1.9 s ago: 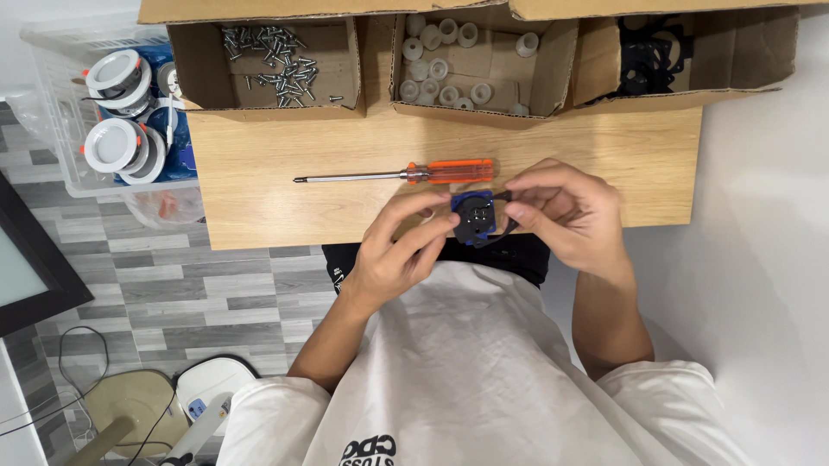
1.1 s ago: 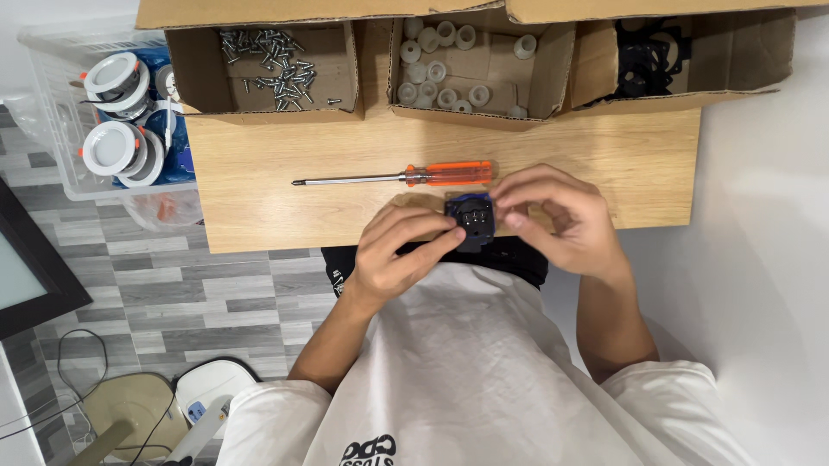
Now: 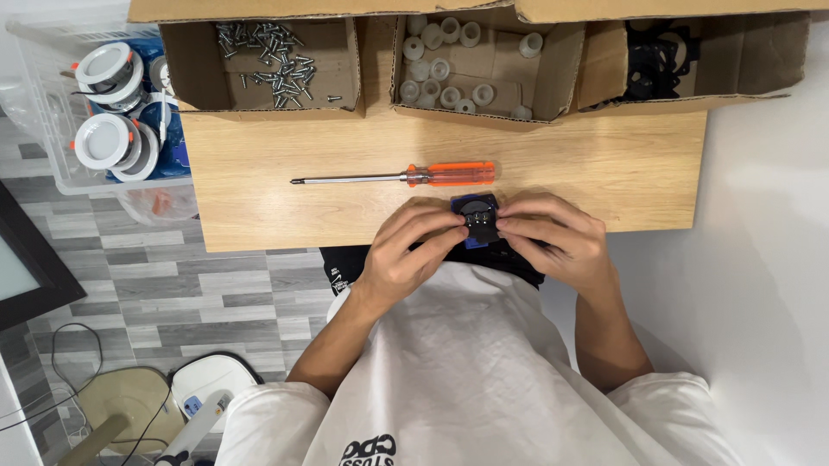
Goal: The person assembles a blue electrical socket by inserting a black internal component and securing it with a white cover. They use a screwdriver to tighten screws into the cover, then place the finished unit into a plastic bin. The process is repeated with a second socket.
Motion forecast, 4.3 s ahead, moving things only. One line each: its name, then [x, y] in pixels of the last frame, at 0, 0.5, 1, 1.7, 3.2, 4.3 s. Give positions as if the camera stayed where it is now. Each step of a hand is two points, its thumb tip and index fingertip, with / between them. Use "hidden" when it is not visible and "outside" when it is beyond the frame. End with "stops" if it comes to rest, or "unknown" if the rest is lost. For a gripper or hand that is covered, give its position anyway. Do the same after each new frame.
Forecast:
left hand: [465, 225]/[472, 230] [463, 224]/[470, 229] [461, 226]/[468, 229] [461, 232]/[468, 235] [471, 249]/[463, 241] [475, 235]/[468, 201]
right hand: [498, 218]/[497, 224] [498, 219]/[496, 224] [492, 219]/[491, 221] [493, 230]/[493, 231] [492, 233]/[486, 233] [493, 204]/[489, 201]

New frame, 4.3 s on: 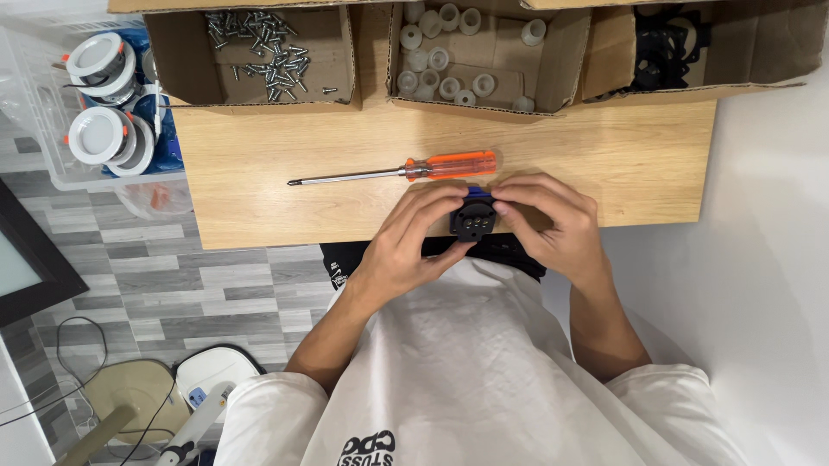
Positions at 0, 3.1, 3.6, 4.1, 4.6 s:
blue socket with black terminal core: [474, 215] [450, 210] [402, 207] [403, 218] [458, 234]
black rubber gasket: [473, 217] [452, 211] [403, 208] [406, 219] hidden
white square socket cover: hidden hidden [497, 217] [468, 225] [474, 227]
left hand: [475, 232]/[468, 197] [461, 249]/[452, 179] [402, 242]/[389, 171] [407, 247]/[386, 182] [464, 257]/[453, 225]

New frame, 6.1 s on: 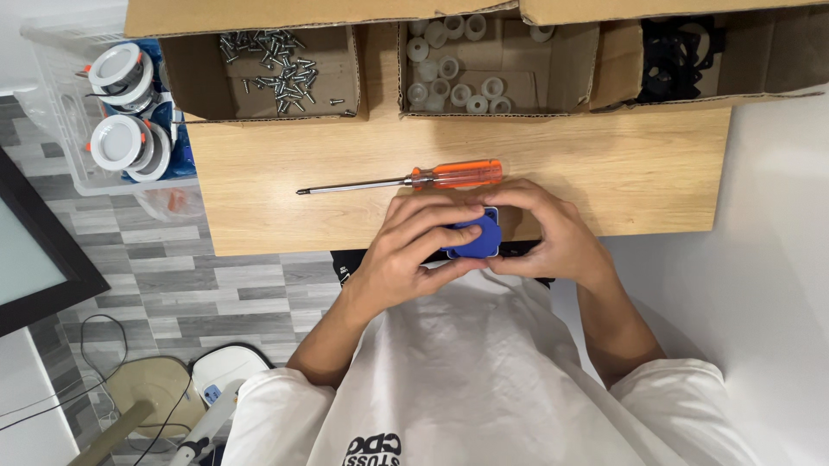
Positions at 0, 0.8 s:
right hand: [479, 251]/[485, 195] [462, 123]/[458, 73]

